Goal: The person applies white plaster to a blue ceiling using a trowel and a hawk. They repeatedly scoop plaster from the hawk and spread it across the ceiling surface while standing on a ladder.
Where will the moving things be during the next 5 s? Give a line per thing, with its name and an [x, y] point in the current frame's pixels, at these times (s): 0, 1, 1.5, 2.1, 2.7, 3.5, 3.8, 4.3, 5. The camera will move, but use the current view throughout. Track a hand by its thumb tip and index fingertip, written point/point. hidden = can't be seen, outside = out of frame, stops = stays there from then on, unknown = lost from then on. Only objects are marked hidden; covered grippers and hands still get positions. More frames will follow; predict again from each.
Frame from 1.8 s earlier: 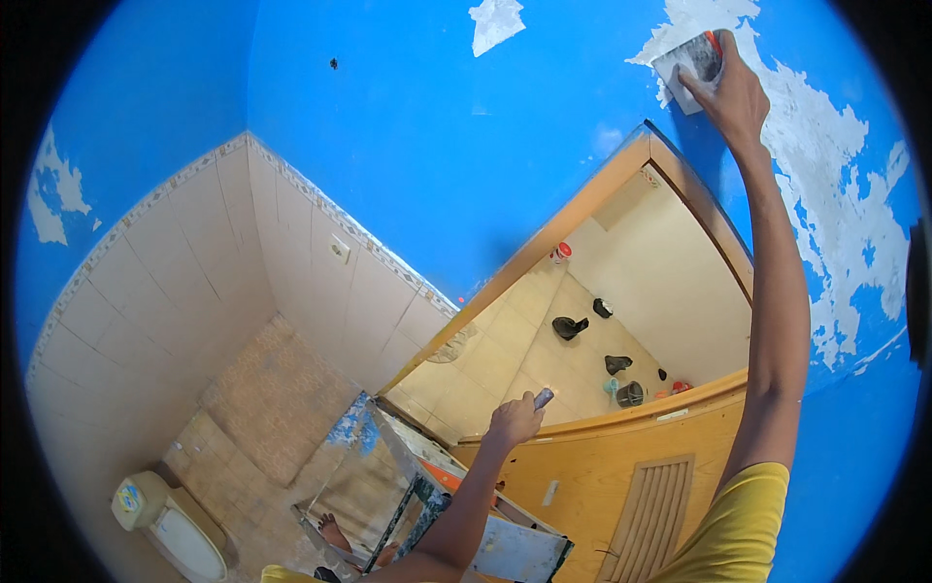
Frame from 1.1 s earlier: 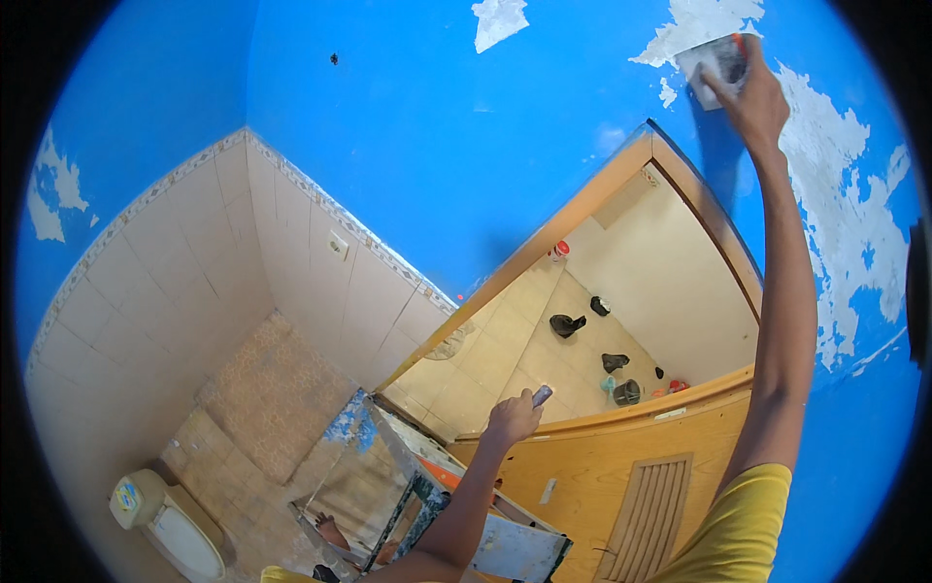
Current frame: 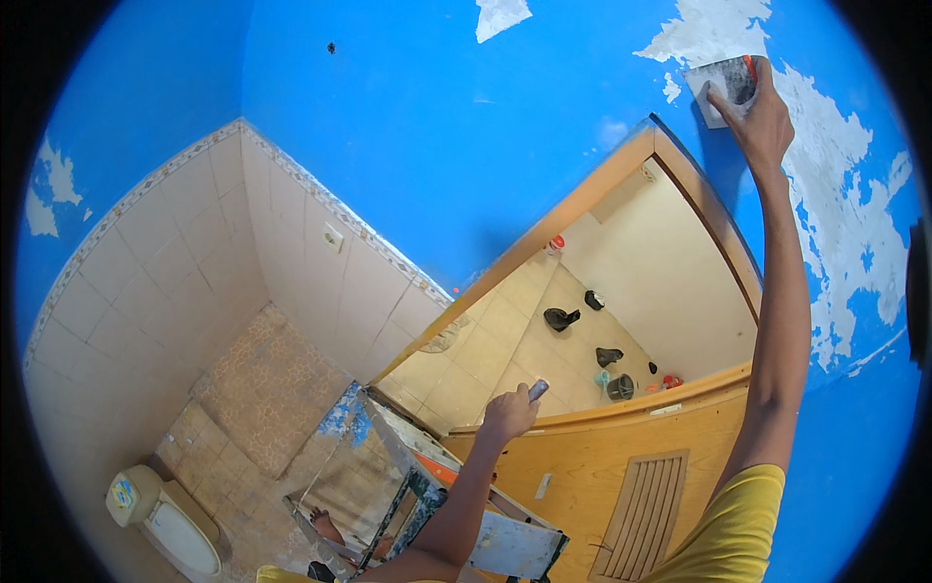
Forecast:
wide metal scraper with red grip: [721, 87] [729, 89] [715, 79] [726, 89] [729, 83] [729, 79] [717, 82] [703, 93] [561, 400]
right hand: [714, 86]/[749, 66] [719, 84]/[756, 70] [707, 78]/[742, 57] [718, 82]/[755, 67] [721, 78]/[757, 60] [720, 73]/[756, 55] [706, 79]/[741, 58] [691, 90]/[723, 65] [575, 390]/[582, 390]

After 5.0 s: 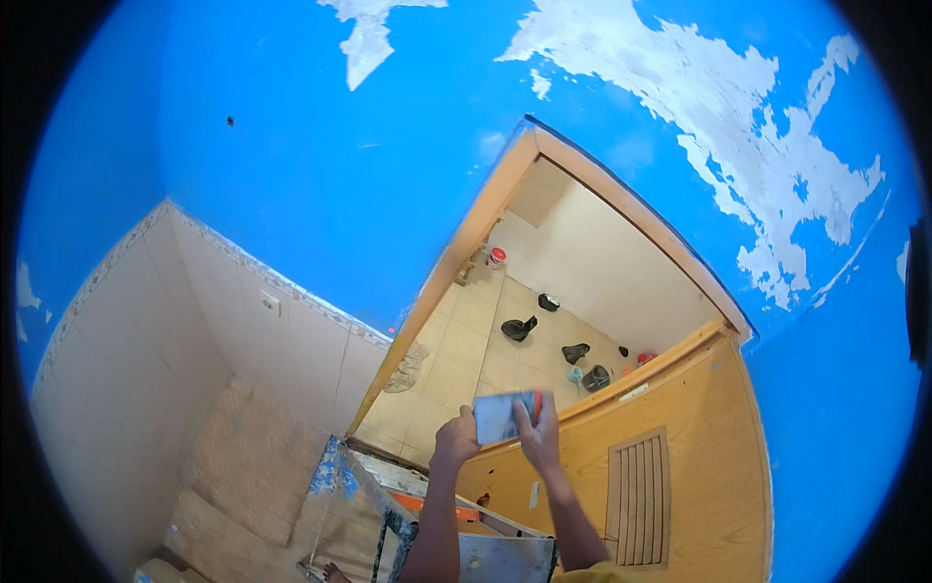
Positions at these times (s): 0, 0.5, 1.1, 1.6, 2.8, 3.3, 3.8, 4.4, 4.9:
wide metal scraper with red grip: [507, 415] [532, 443] [528, 442] [524, 437] [524, 438] [522, 437] [521, 436] [532, 426] [740, 277]
narrow putty knife with blue handle: [476, 415] [470, 418] [483, 435] [473, 454] [474, 456] [472, 456] [473, 454] [464, 432] [462, 428]
left hand: [482, 426]/[464, 420] [473, 433]/[458, 422] [482, 449]/[470, 438] [474, 467]/[460, 456] [475, 468]/[460, 460] [474, 467]/[458, 459] [477, 465]/[460, 457] [468, 445]/[451, 438] [467, 440]/[448, 433]
right hand: [517, 403]/[525, 401] [546, 440]/[535, 442] [542, 441]/[532, 440] [540, 436]/[533, 437] [535, 431]/[530, 432] [536, 430]/[527, 431] [535, 431]/[528, 432] [542, 437]/[538, 425] [731, 298]/[750, 269]

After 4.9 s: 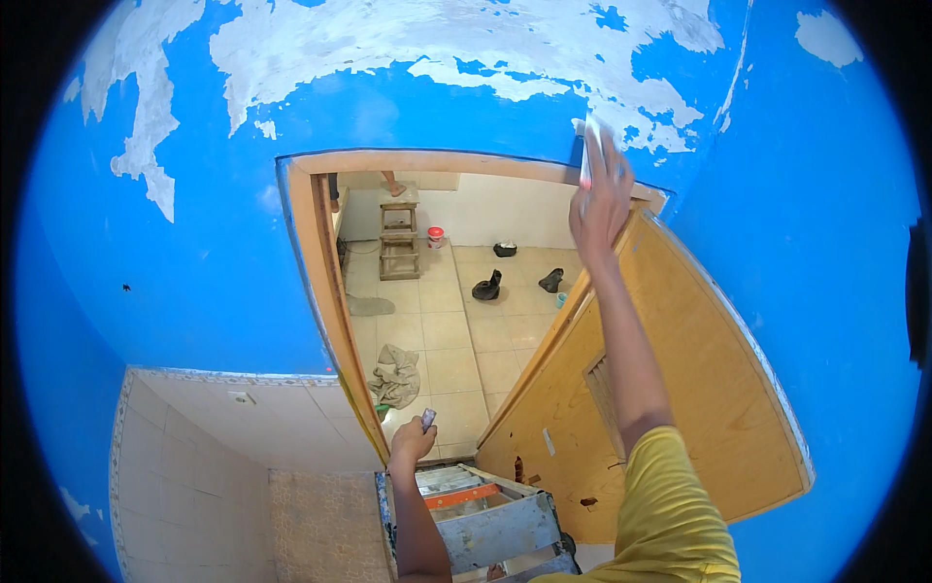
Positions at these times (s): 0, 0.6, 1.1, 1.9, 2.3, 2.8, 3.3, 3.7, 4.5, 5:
wide metal scraper with red grip: [588, 150] [583, 94] [516, 60] outside outside outside outside outside outside outside
left hand: [435, 428]/[421, 428] [433, 428]/[417, 428] [439, 428]/[424, 428] [443, 426]/[430, 426] [443, 427]/[430, 426] [444, 429]/[432, 429] [446, 429]/[432, 430] [445, 429]/[432, 430] [449, 429]/[437, 429] [452, 430]/[439, 431]
right hand: [593, 177]/[593, 136] [590, 102]/[581, 64] [524, 74]/[500, 39] outside outside outside outside outside outside outside

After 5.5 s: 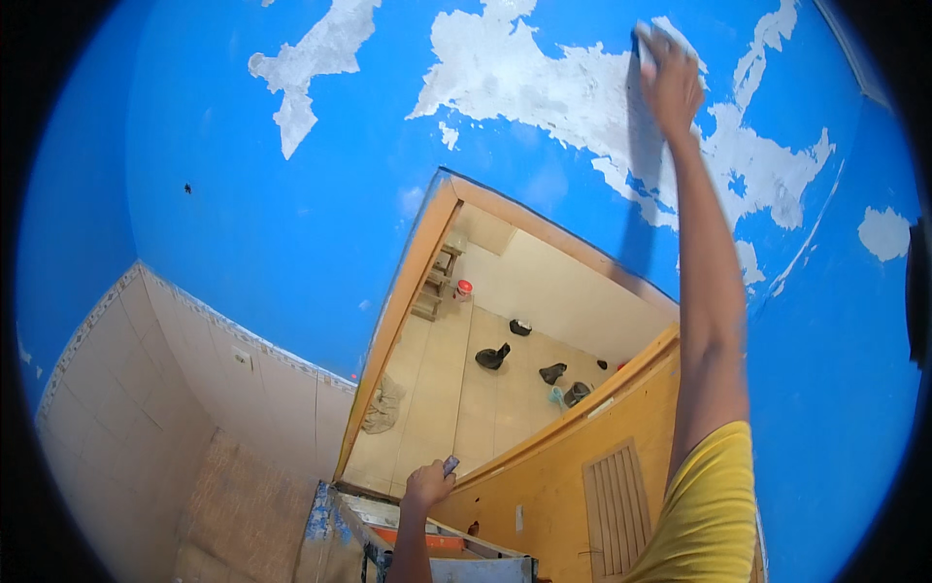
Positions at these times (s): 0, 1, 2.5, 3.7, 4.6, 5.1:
wide metal scraper with red grip: [644, 51] [603, 42] outside [506, 25] outside [502, 7]
left hand: [451, 478]/[438, 475] [452, 475]/[437, 473] [459, 477]/[446, 473] [470, 474]/[457, 472] stops
right hand: [647, 64]/[640, 35] [595, 49]/[604, 36] [575, 0]/outside [496, 22]/[506, 6] outside [490, 1]/outside

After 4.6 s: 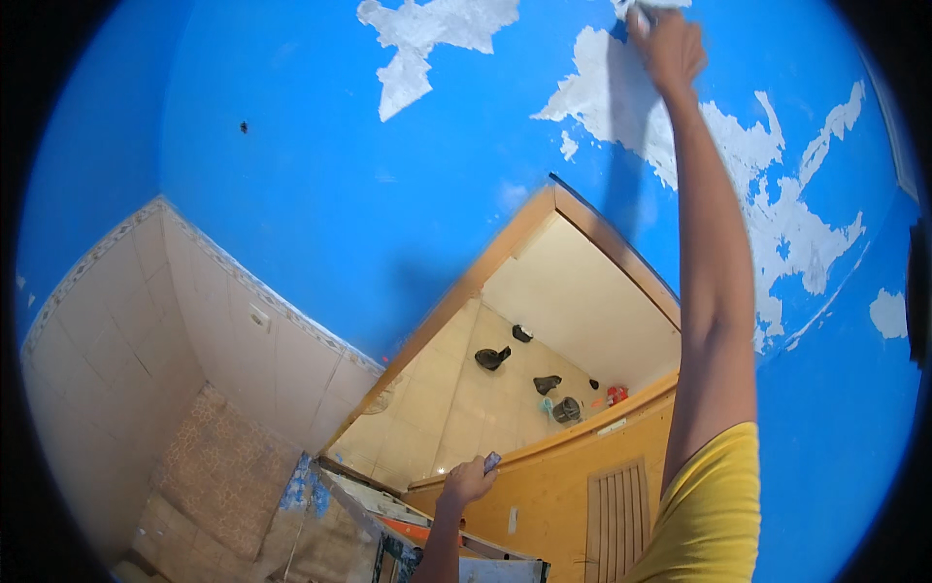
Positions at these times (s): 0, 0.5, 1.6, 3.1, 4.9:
wide metal scraper with red grip: [642, 17] [635, 40] [656, 42] [685, 31] [443, 504]
narrow putty knife with blue handle: [491, 462] [488, 461] [492, 464] [494, 464] [483, 439]
left hand: [497, 473]/[481, 470] [497, 473]/[482, 470] [498, 473]/[483, 470] [500, 475]/[484, 471] [486, 458]/[483, 427]
right hand: [635, 16]/[644, 10] [629, 32]/[646, 24] [650, 39]/[663, 29] [669, 31]/[684, 15] [442, 499]/[444, 501]

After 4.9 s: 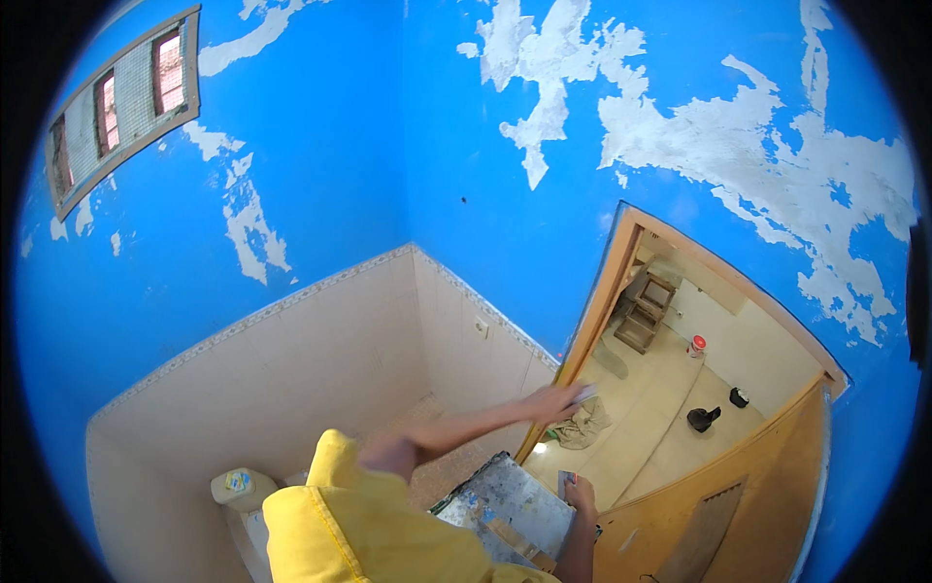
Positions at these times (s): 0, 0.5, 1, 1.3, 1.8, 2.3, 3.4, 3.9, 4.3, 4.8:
wide metal scraper with red grip: [565, 485] hidden hidden hidden [580, 485] [645, 425] [624, 122] [630, 127] [643, 181] [624, 183]
narrow putty knife with blue handle: [584, 395] [608, 411] [635, 428] [652, 439] [566, 416] [596, 396] [634, 449] [640, 453] stops
right hand: [565, 479]/[568, 485] [574, 470]/[578, 476] [560, 468]/[566, 472] [571, 480]/[575, 485] [580, 485]/[584, 485] [653, 422]/[657, 422] [616, 120]/[634, 96] [621, 123]/[641, 104] [659, 196]/[630, 174] [621, 193]/[608, 175]

